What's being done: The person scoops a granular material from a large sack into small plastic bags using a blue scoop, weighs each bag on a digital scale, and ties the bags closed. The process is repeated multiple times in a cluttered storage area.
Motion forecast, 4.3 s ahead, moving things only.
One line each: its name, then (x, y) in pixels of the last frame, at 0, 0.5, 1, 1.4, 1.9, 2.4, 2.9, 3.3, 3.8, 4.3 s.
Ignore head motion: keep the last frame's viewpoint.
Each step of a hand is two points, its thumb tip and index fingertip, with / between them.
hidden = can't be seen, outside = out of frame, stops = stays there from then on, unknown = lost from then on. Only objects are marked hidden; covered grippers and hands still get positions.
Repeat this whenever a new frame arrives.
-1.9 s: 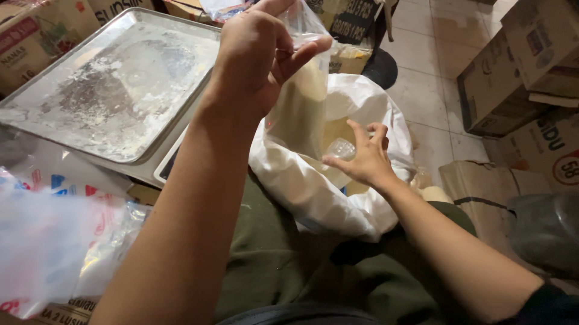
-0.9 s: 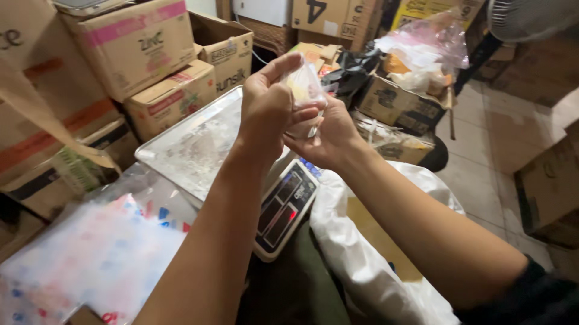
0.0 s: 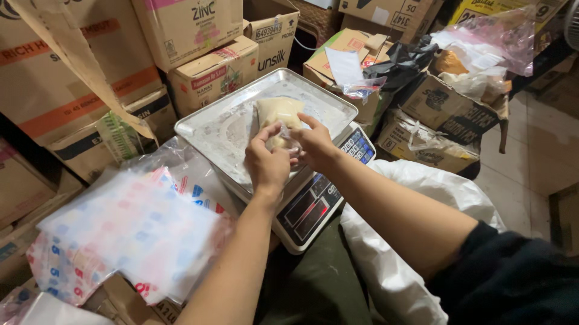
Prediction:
clear plastic bag of pale granules: (280, 118) (281, 123) (283, 128) (286, 130) (286, 131) (288, 136) stops
blue plastic scoop: (421, 279) (421, 279) (421, 279) (421, 279) (421, 279) (437, 300) (423, 263) (418, 279) (400, 261) (408, 243)
left hand: (280, 149)/(280, 123) (277, 160)/(274, 139) (276, 155)/(273, 143) (281, 166)/(290, 163) (296, 171)/(297, 162) (389, 284)/(414, 252) (400, 299)/(416, 280) (402, 297)/(420, 276) (401, 297)/(417, 275) (405, 304)/(415, 283)
right hand: (292, 132)/(298, 114) (296, 157)/(301, 143) (311, 159)/(317, 154) (361, 164)/(366, 158) (416, 254)/(421, 249) (413, 284)/(423, 285) (437, 270)/(436, 270) (421, 283)/(427, 279) (414, 272)/(410, 271) (429, 264)/(426, 264)

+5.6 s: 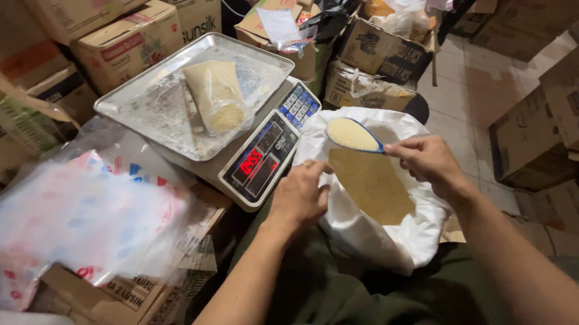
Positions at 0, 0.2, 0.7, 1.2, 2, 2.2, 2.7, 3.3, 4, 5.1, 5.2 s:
clear plastic bag of pale granules: (216, 96) (216, 96) (209, 94) (208, 92) (206, 91) (208, 90) (207, 92) (207, 96) (214, 104) (218, 114) (218, 111)
blue plastic scoop: (356, 137) (330, 128) (243, 127) (226, 113) (237, 111) (236, 105) (252, 106) (299, 116) (367, 195) stops
left hand: (325, 188)/(327, 172) (274, 162)/(274, 147) (201, 135)/(185, 119) (205, 127)/(198, 118) (209, 130)/(212, 110) (209, 125)/(212, 103) (204, 131)/(213, 107) (211, 133)/(211, 116) (213, 135)/(211, 120) (205, 133)/(207, 122) (207, 133)/(211, 123)
right hand: (386, 149)/(386, 155) (363, 137)/(362, 144) (277, 128)/(284, 130) (246, 99)/(255, 90) (248, 91)/(251, 72) (246, 90)/(255, 72) (279, 92)/(288, 85) (340, 105)/(343, 109) (391, 189)/(397, 199) (364, 202)/(380, 199) (366, 206)/(382, 204)

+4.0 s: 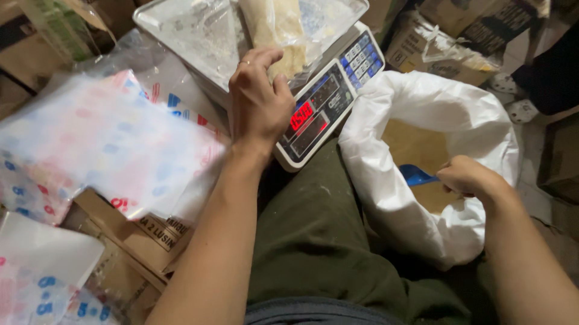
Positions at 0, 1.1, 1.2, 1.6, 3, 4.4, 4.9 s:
clear plastic bag of pale granules: (276, 32) (275, 44) (274, 38) (272, 28) (269, 30) (275, 22) (280, 19)
blue plastic scoop: (416, 176) (407, 173) (408, 175) (405, 175) hidden (415, 165) (486, 107)
left hand: (276, 73)/(277, 53) (268, 68)/(273, 54) (268, 69)/(276, 56) (272, 70)/(269, 54) (273, 71)/(275, 72) (263, 44)/(252, 30) (288, 72)/(276, 54)
right hand: (445, 176)/(449, 189) (408, 182)/(425, 183) (407, 186)/(424, 188) (405, 189)/(418, 193) unknown

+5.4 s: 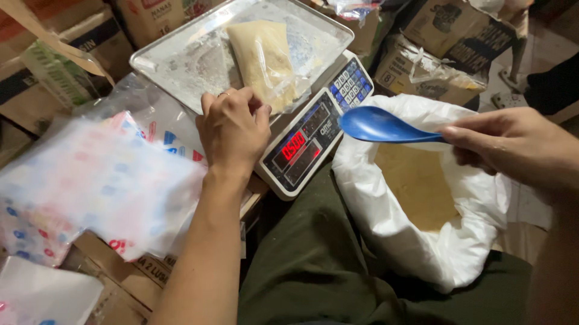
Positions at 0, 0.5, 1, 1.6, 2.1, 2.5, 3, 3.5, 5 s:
clear plastic bag of pale granules: (263, 63) (257, 63) (259, 64) (258, 62) (296, 70) (346, 87) (384, 199) (376, 200) (361, 187)
blue plastic scoop: (385, 127) (394, 177) hidden hidden hidden hidden hidden hidden hidden
left hand: (265, 108)/(258, 111) (251, 112)/(244, 96) (262, 111)/(247, 89) (259, 100)/(252, 99) (276, 36)/(276, 65) outside/(322, 6) (395, 91)/(369, 131) (376, 132)/(366, 114) (383, 171)/(373, 135)
right hand: (456, 136)/(453, 145) (422, 161)/(425, 157) (344, 107)/(343, 93) (291, 90)/(296, 102) (326, 50)/(327, 60) (428, 10)/(437, 36) (449, 152)/(449, 132) (426, 173)/(431, 171) (386, 146)/(375, 111)

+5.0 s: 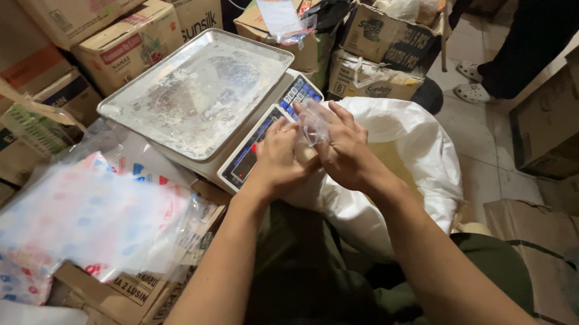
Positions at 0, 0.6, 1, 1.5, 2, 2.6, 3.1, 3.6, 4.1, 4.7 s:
clear plastic bag of pale granules: (305, 176) (299, 186) (292, 189) (301, 186) (313, 179) (316, 177) (432, 170) (341, 126) (327, 185) (324, 194)
left hand: (321, 160)/(309, 132) (308, 131)/(303, 139) (307, 130)/(297, 147) (319, 141)/(309, 144) (326, 129)/(331, 146) (335, 150)/(339, 149) (377, 98)/(378, 97) (334, 100)/(331, 98) (337, 138)/(342, 126) (325, 148)/(327, 139)
right hand: (314, 136)/(301, 111) (324, 115)/(305, 124) (305, 129)/(295, 148) (316, 124)/(310, 147) (356, 82)/(343, 66) (374, 141)/(365, 146) (366, 136)/(356, 126) (341, 116)/(331, 129) (356, 125)/(338, 131) (326, 148)/(326, 139)

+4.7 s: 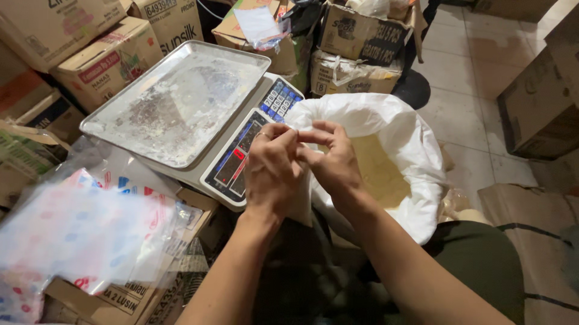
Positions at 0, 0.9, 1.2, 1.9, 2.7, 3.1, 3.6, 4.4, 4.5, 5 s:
clear plastic bag of pale granules: (301, 190) (295, 192) (291, 189) (285, 190) (277, 179) (279, 180) (281, 177) (279, 166) (282, 161) (324, 175)
left hand: (296, 144)/(298, 136) (277, 145)/(259, 128) (271, 144)/(251, 123) (264, 142)/(239, 119) (269, 134)/(266, 138) (275, 133)/(270, 134) (278, 137)/(282, 133) (262, 141)/(268, 129) (271, 153)/(264, 137) (325, 160)/(308, 151)
right hand: (301, 146)/(302, 137) (284, 148)/(291, 147) (287, 149)/(281, 149) (277, 146)/(279, 149) (277, 147)/(278, 139) (278, 145)/(279, 144) (283, 120)/(282, 134) (287, 141)/(290, 127) (288, 164)/(292, 134) (331, 177)/(330, 149)

